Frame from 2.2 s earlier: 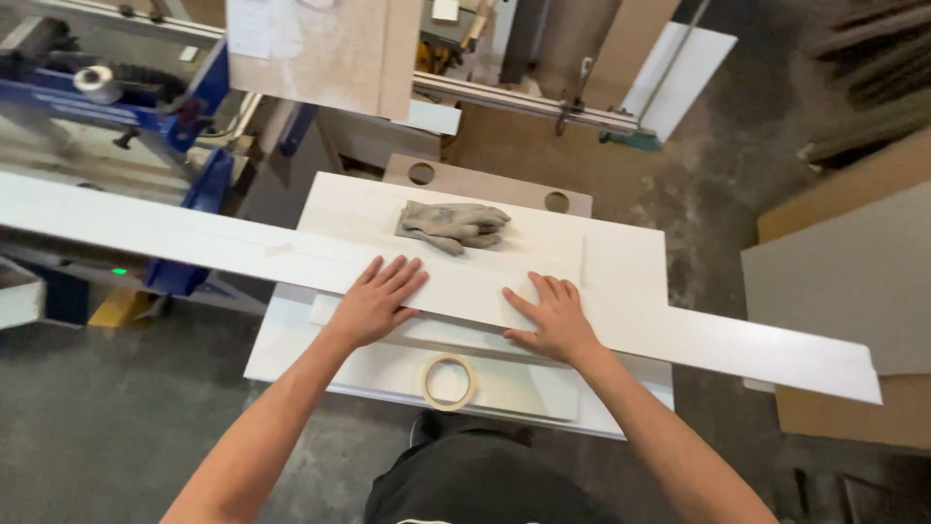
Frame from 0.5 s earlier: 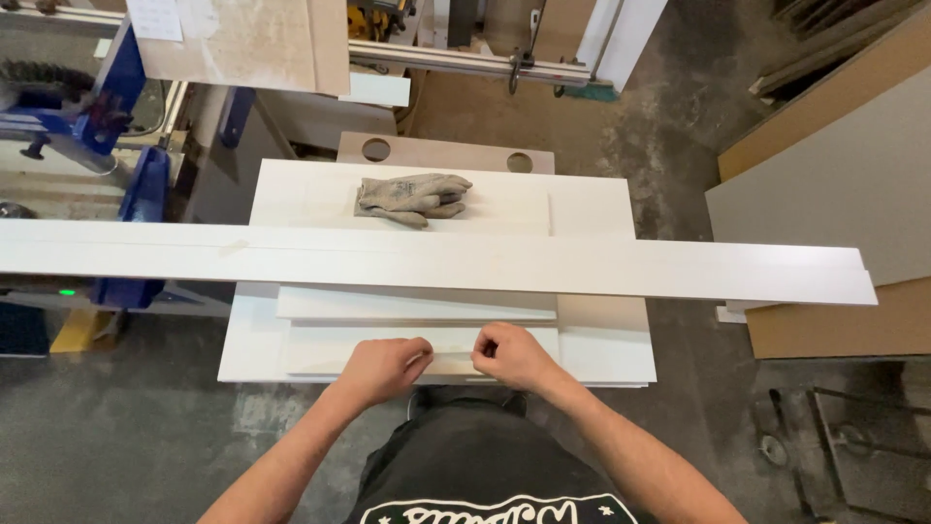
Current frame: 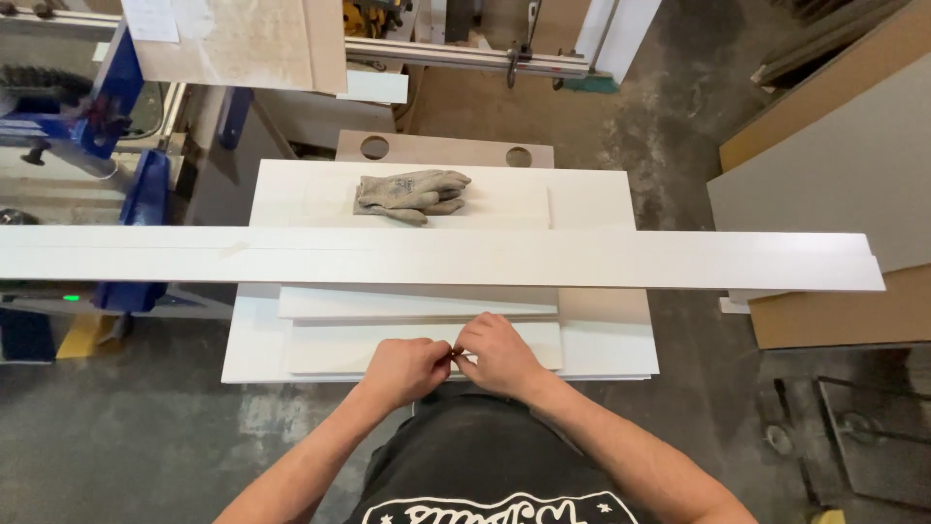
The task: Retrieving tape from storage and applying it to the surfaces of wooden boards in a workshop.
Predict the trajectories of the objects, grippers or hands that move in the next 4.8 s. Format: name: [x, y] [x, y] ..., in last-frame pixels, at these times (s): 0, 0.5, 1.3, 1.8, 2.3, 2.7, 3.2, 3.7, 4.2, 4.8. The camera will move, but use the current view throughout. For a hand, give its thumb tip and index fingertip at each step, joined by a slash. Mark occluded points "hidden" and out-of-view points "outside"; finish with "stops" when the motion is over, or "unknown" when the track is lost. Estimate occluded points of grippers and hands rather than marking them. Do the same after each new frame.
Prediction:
roll of masking tape: [432, 361] [432, 350] [461, 345] stops
pair of long white boards: [233, 253] [233, 253] [460, 248] [468, 264] [454, 267] [450, 266] [449, 267] [443, 275] [442, 275] [419, 275]
strip of masking tape: [463, 354] [533, 322] [905, 249] [863, 257] [829, 275] [853, 269] [820, 276] [822, 273] [837, 275] [829, 271]
left hand: [444, 371]/[435, 366] [447, 376]/[470, 350] [723, 260]/[718, 238] [753, 271]/[727, 265] [758, 317]/[750, 256] [731, 321]/[728, 262] [737, 317]/[733, 263] stops
right hand: [456, 360]/[461, 355] [531, 332]/[531, 323] [851, 258]/[873, 251] [799, 273]/[807, 261] [776, 286]/[784, 276] [795, 285]/[808, 274] [774, 285]/[776, 275] [766, 287]/[785, 267] [765, 283]/[780, 261] [768, 276]/[778, 267]

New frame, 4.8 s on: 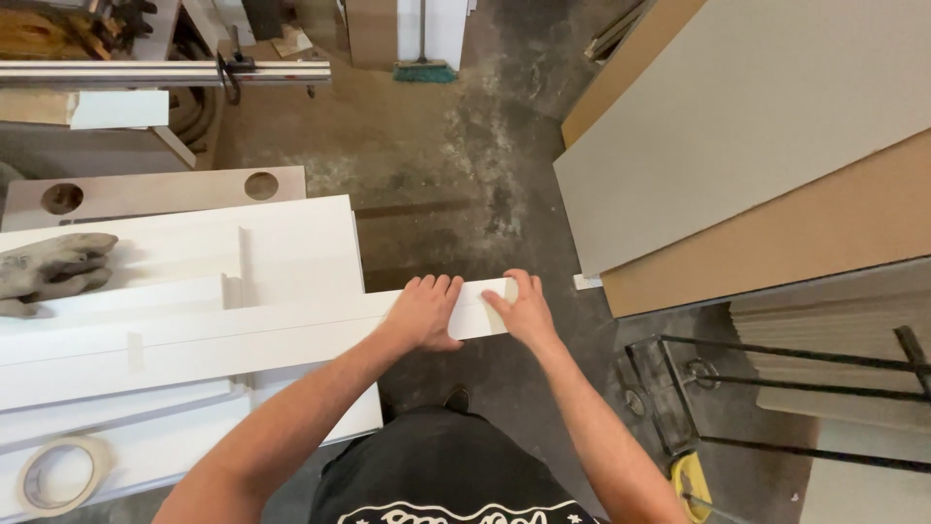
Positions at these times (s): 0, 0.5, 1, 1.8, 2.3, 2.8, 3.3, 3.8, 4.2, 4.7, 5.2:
roll of masking tape: [63, 475] [63, 475] [63, 475] [63, 475] [50, 460] outside outside outside outside outside outside
pair of long white boards: [73, 364] outside outside outside [20, 323] [22, 329] outside stops
strip of masking tape: [511, 293] hidden hidden hidden hidden [361, 298] [361, 298] hidden hidden hidden hidden
left hand: [459, 347]/[458, 284] [468, 347]/[463, 275] [313, 359]/[278, 310] [335, 367]/[316, 324] [128, 471]/[99, 448] [14, 515]/[7, 510] outside outside outside outside outside
right hand: [488, 294]/[508, 278] [483, 345]/[468, 276] [577, 315]/[565, 268] [465, 332]/[458, 258] [452, 316]/[439, 247] [40, 376]/[43, 331] outside outside outside outside outside

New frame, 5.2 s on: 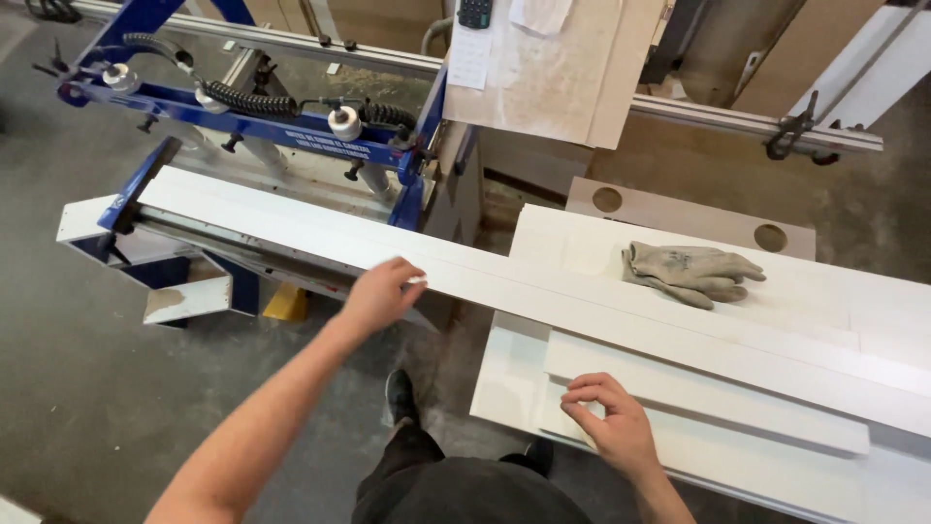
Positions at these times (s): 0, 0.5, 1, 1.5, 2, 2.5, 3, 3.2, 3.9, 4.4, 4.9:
roll of masking tape: [601, 416] [598, 418] [598, 418] [598, 418] [598, 418] [598, 418] [598, 418] [598, 418] [576, 412] [594, 423] [603, 416]
pair of long white boards: [669, 325] [669, 330] [660, 324] [671, 328] [687, 333] [700, 337] [632, 325] [670, 326] stops
strip of masking tape: [563, 397] [298, 240] [282, 208] [309, 190] [333, 195] [333, 200] [349, 224] [356, 235] [387, 280] stops
strip of masking tape: hidden hidden hidden hidden hidden hidden hidden hidden [612, 448] [620, 443] [623, 482]
left hand: [426, 285]/[424, 279] [386, 253]/[397, 245] [361, 270]/[411, 232] [356, 272]/[409, 231] [358, 272]/[409, 231] [358, 272]/[409, 229] [368, 278]/[414, 223] [424, 310]/[442, 296] [584, 443]/[605, 430] [598, 439]/[597, 429] [619, 439]/[619, 429]
right hand: [565, 403]/[563, 404] [390, 291]/[392, 290] [401, 273]/[395, 272] [406, 253]/[414, 242] [409, 250]/[438, 231] [400, 255]/[434, 239] [453, 308]/[470, 294] [556, 431]/[559, 423] [628, 467]/[631, 454] [619, 445]/[622, 445] [620, 483]/[622, 486]

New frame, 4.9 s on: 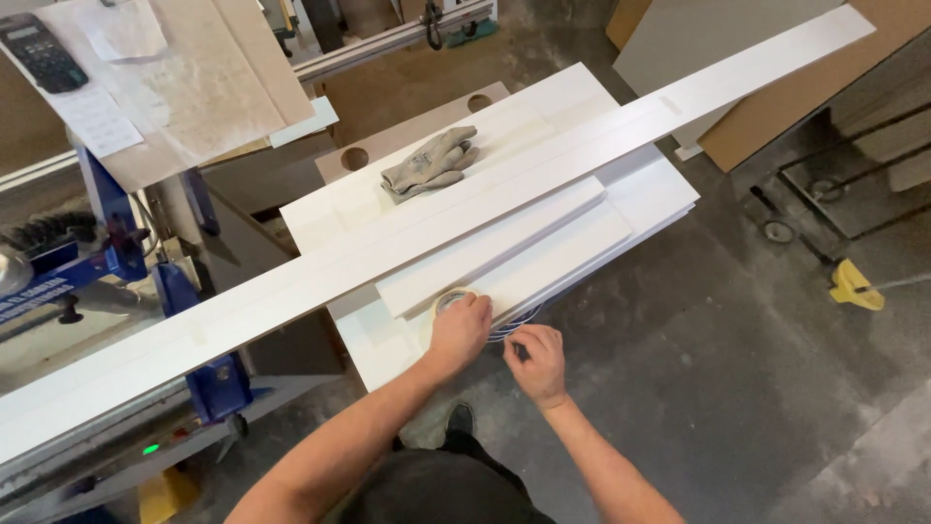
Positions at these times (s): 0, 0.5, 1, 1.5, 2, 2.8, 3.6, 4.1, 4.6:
pair of long white boards: [458, 208] [458, 208] [399, 232] [269, 289] [221, 300] [194, 309] [189, 308] [201, 301] [301, 263]
strip of masking tape: [508, 338] [505, 337] [235, 379] outside outside outside outside outside outside
left hand: [488, 314]/[484, 308] [454, 344]/[442, 314] outside outside outside outside outside outside outside
right hand: [507, 340]/[508, 341] [497, 342]/[500, 338] [191, 431]/[175, 385] outside outside outside outside outside outside

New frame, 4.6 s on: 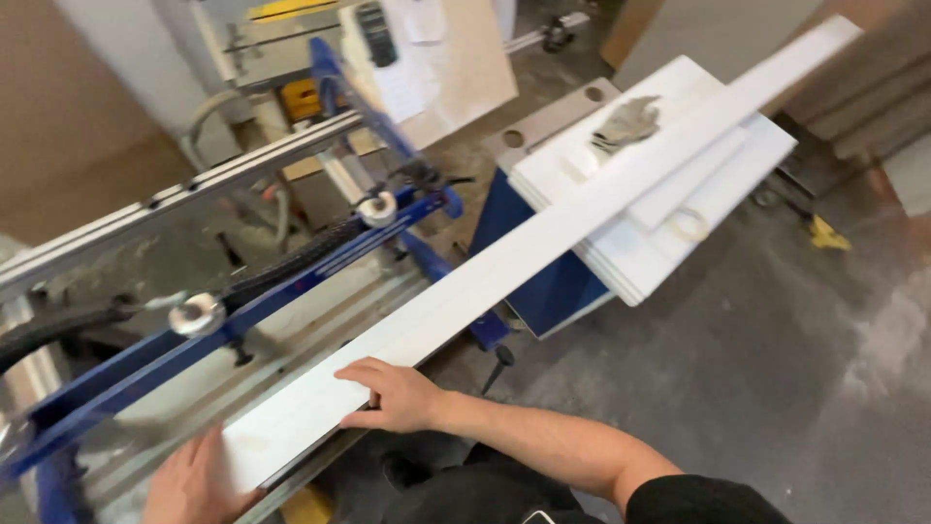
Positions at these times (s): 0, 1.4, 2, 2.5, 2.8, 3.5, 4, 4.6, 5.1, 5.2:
pair of long white boards: [604, 196] [672, 158] [715, 170] [719, 164] [699, 178] [669, 188] [641, 207] [616, 219] [570, 236] [576, 235]
left hand: [250, 481]/[221, 430] [627, 247]/[599, 210] [681, 268]/[651, 262] [687, 239]/[684, 259] [651, 226]/[665, 261] [598, 234]/[639, 270] [577, 236]/[613, 272] [602, 256]/[561, 221] [533, 292]/[521, 253] [545, 310]/[519, 247]
right hand: [350, 425]/[337, 378] [739, 163]/[692, 150] [771, 123]/[735, 139] [751, 109]/[739, 140] [730, 106]/[731, 140] [693, 126]/[738, 140] [652, 230]/[615, 201] [642, 231]/[603, 197] [708, 157]/[702, 119] [754, 129]/[767, 108]

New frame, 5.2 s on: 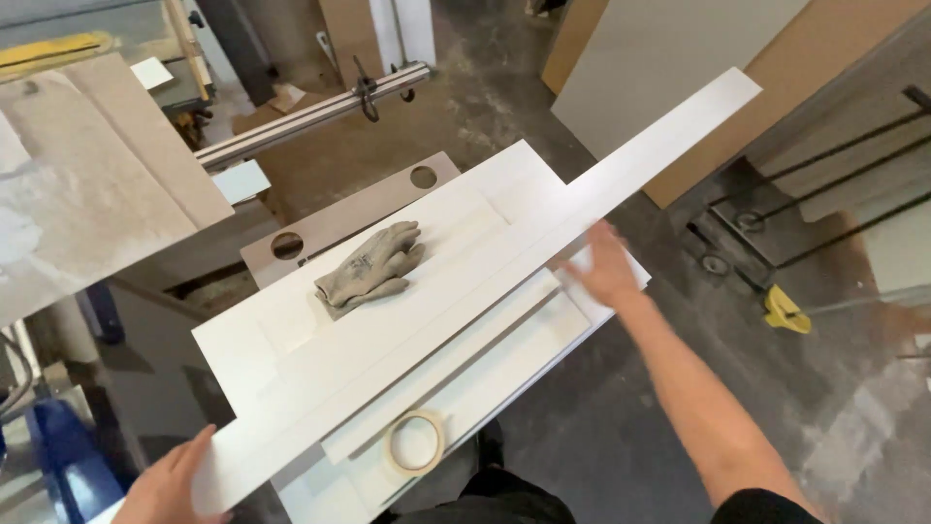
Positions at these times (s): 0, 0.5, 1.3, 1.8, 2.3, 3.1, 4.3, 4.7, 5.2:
roll of masking tape: [415, 442] [415, 442] [415, 442] [415, 442] [432, 428] [457, 404] [389, 307] stops
pair of long white boards: [342, 378] [386, 352] stops
strip of masking tape: hidden hidden hidden hidden hidden [482, 394] [464, 285] stops
left hand: [226, 519]/[206, 425] [471, 461]/[454, 431] outside outside [464, 431]/[453, 410] [470, 393]/[462, 404] [460, 334]/[423, 300] stops
right hand: [562, 270]/[591, 237] [528, 412]/[516, 451] [464, 387]/[455, 383] [484, 393]/[479, 388] [463, 412]/[463, 408] [486, 400]/[491, 396] [452, 301]/[459, 277] [451, 309]/[460, 277] [453, 314]/[459, 283]

